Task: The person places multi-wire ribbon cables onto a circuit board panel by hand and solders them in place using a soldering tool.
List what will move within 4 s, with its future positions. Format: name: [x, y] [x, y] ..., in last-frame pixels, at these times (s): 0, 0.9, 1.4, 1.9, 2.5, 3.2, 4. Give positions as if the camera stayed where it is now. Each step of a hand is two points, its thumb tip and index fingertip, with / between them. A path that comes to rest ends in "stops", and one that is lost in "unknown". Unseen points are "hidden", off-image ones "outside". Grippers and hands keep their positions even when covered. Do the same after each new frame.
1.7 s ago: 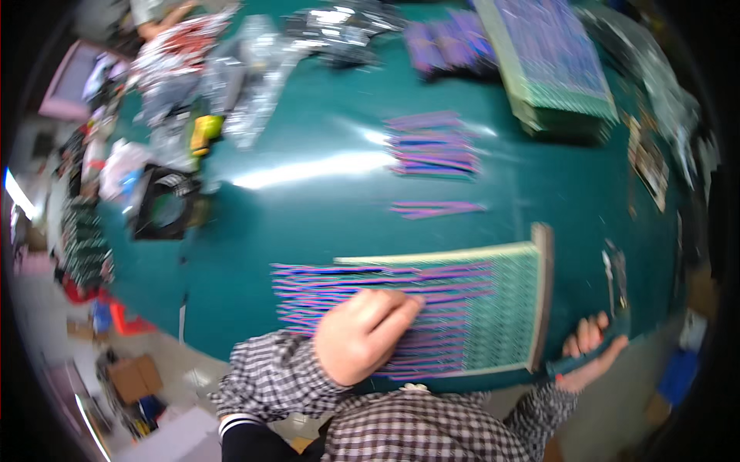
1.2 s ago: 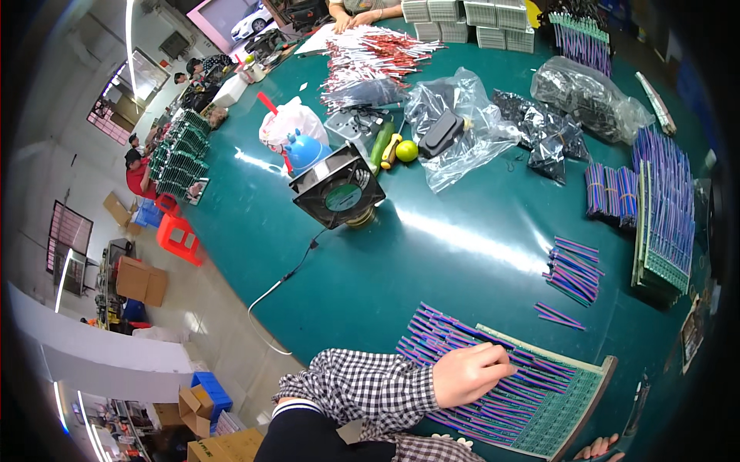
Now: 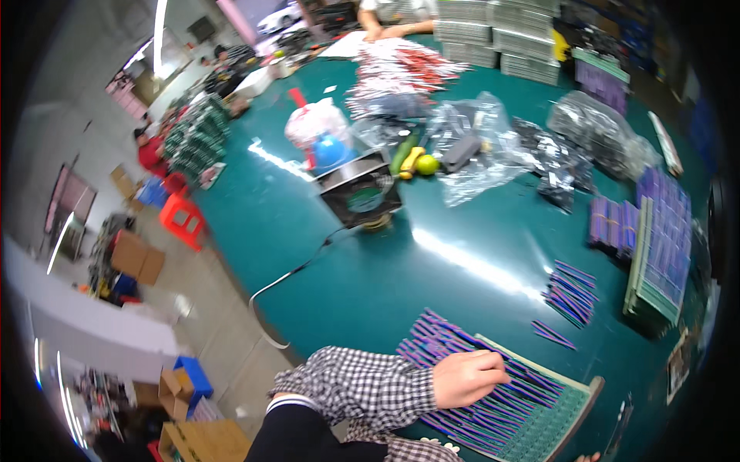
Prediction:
green soldering gun: [615, 445] hidden hidden hidden outside outside outside
multicolored ribbon cable: [555, 333] [555, 333] [555, 333] hidden hidden [573, 335] [522, 389]
left hand: [491, 385]/[507, 377] [499, 377]/[507, 372] [500, 375]/[508, 371] [489, 379]/[502, 373] [547, 354]/[559, 349] [560, 331]/[570, 329] [520, 420]/[543, 410]

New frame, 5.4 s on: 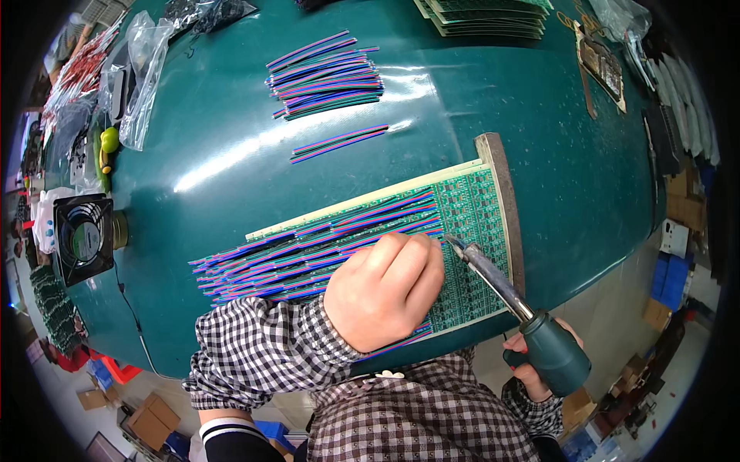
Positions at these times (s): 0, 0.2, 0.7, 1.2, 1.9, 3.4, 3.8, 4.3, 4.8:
green soldering gun: [541, 331] [550, 331] [604, 246] [616, 199] [616, 202] [571, 309] [572, 306] [601, 245] hidden
left hand: [416, 277]/[434, 244] [417, 280]/[433, 247] [420, 286]/[429, 253] [450, 256]/[445, 239] [447, 261]/[449, 238] [413, 273]/[432, 243] [418, 275]/[438, 246] [427, 278]/[434, 252] [466, 239]/[455, 228]
right hand: [508, 373]/[511, 341] [515, 376]/[517, 344] [616, 272]/[586, 249] [624, 223]/[602, 203] [627, 226]/[605, 209] [560, 353]/[541, 299] [562, 351]/[541, 298] [612, 267]/[584, 245] [615, 213]/[597, 199]

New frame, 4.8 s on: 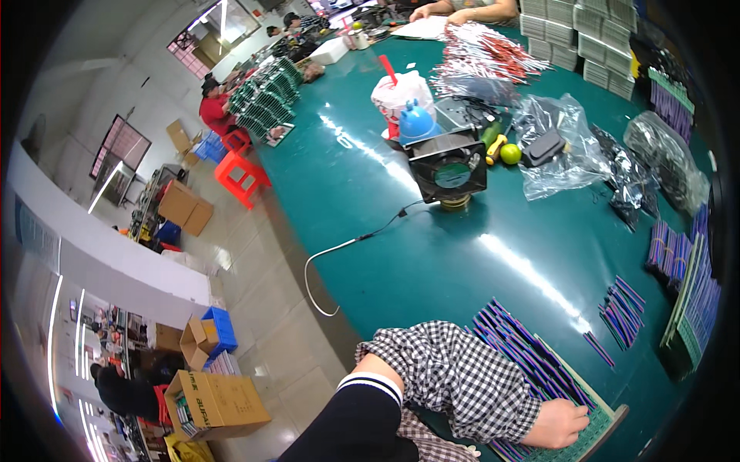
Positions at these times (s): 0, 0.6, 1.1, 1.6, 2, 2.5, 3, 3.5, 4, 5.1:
left hand: [557, 441]/[561, 431] [555, 441]/[560, 431] [556, 441]/[560, 432] [553, 439]/[560, 430] [554, 438]/[563, 429] [543, 435]/[562, 428] [547, 423]/[567, 424] [549, 428]/[568, 425] stops

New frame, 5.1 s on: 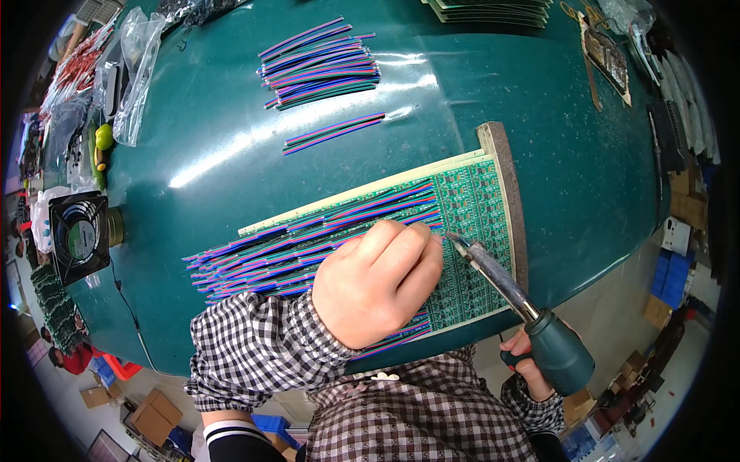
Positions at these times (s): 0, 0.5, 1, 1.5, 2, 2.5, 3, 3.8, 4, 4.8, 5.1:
green soldering gun: [546, 329] [558, 327] [557, 329] [545, 330] [545, 331] [554, 332] [546, 331] [562, 322] [597, 267] [606, 233] [609, 231]
multicolored ribbon cable: [348, 241] [351, 240] [356, 247] [358, 245] [359, 245] [357, 244] [359, 246] [359, 245] [359, 243] [380, 238] [380, 238]
multicolored ribbon cable: [333, 129] [333, 129] [333, 129] [333, 129] [333, 129] [333, 129] [333, 129] [333, 129] [333, 129] [357, 127] [336, 162]
left hand: [416, 274]/[432, 242] [414, 275]/[433, 240] [411, 275]/[431, 239] [412, 277]/[430, 242] [413, 271]/[433, 240] [413, 278]/[429, 241] [414, 273]/[429, 243] [416, 270]/[434, 240] [415, 274]/[434, 241] [342, 122]/[339, 114] [330, 173]/[338, 145]
right hand: [508, 364]/[518, 338] [519, 367]/[524, 333] [522, 371]/[528, 321] [505, 369]/[514, 342] [504, 372]/[516, 345] [516, 375]/[525, 323] [510, 372]/[514, 339] [534, 360]/[532, 311] [598, 298]/[565, 265] [613, 252]/[583, 235] [615, 249]/[583, 231]

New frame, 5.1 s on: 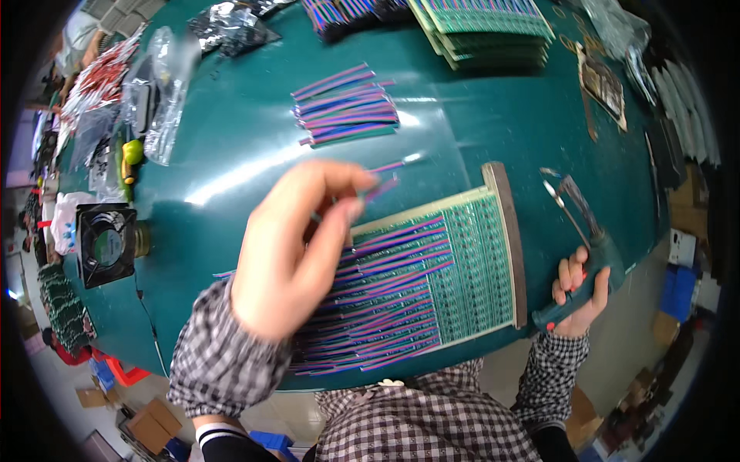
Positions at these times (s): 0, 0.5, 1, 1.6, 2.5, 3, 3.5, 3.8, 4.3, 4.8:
green soldering gun: [601, 248] [606, 299] [571, 338] [551, 344] [549, 345] [545, 346] stops
multicolored ribbon cable: [358, 199] [377, 285] stops
left hand: [354, 208]/[360, 184] [423, 302]/[441, 275] [427, 297]/[445, 270] stops
right hand: [607, 265]/[577, 251] [604, 334]/[584, 294] [547, 380]/[548, 329] [524, 380]/[530, 346] [518, 376]/[521, 355] [514, 380]/[518, 360] stops

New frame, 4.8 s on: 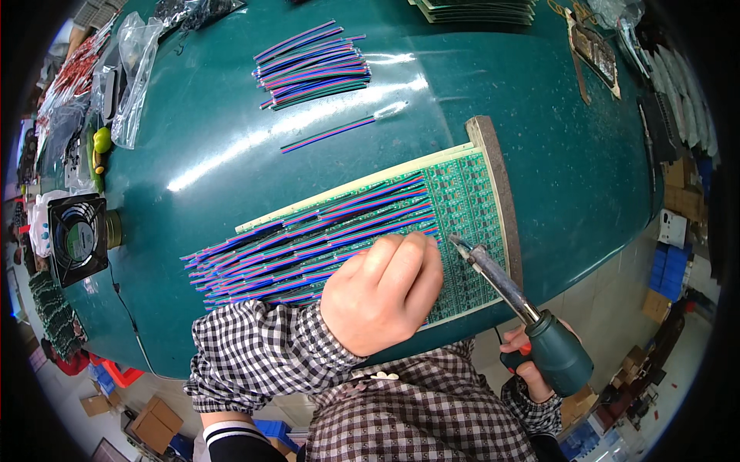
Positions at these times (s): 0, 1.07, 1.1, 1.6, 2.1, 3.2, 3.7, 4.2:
green soldering gun: [546, 329] [548, 328] [549, 328] [542, 330] [540, 330] [599, 218] [603, 227] [594, 305]
multicolored ribbon cable: [354, 252] [354, 254] [354, 254] [353, 254] [354, 255] [380, 253] stops
multicolored ribbon cable: [327, 134] [327, 134] [327, 134] [327, 134] [327, 134] [364, 127] [397, 197] [352, 267]
left hand: [413, 268]/[433, 242] [412, 268]/[429, 239] [413, 267]/[429, 240] [413, 266]/[429, 242] [412, 272]/[428, 245] [351, 161]/[357, 135] [379, 209]/[383, 195] [416, 283]/[435, 252]
right hand: [512, 365]/[516, 341] [506, 369]/[513, 346] [507, 369]/[513, 346] [507, 369]/[513, 348] [502, 368]/[511, 346] [608, 239]/[574, 223] [610, 250]/[575, 229] [586, 347]/[569, 294]

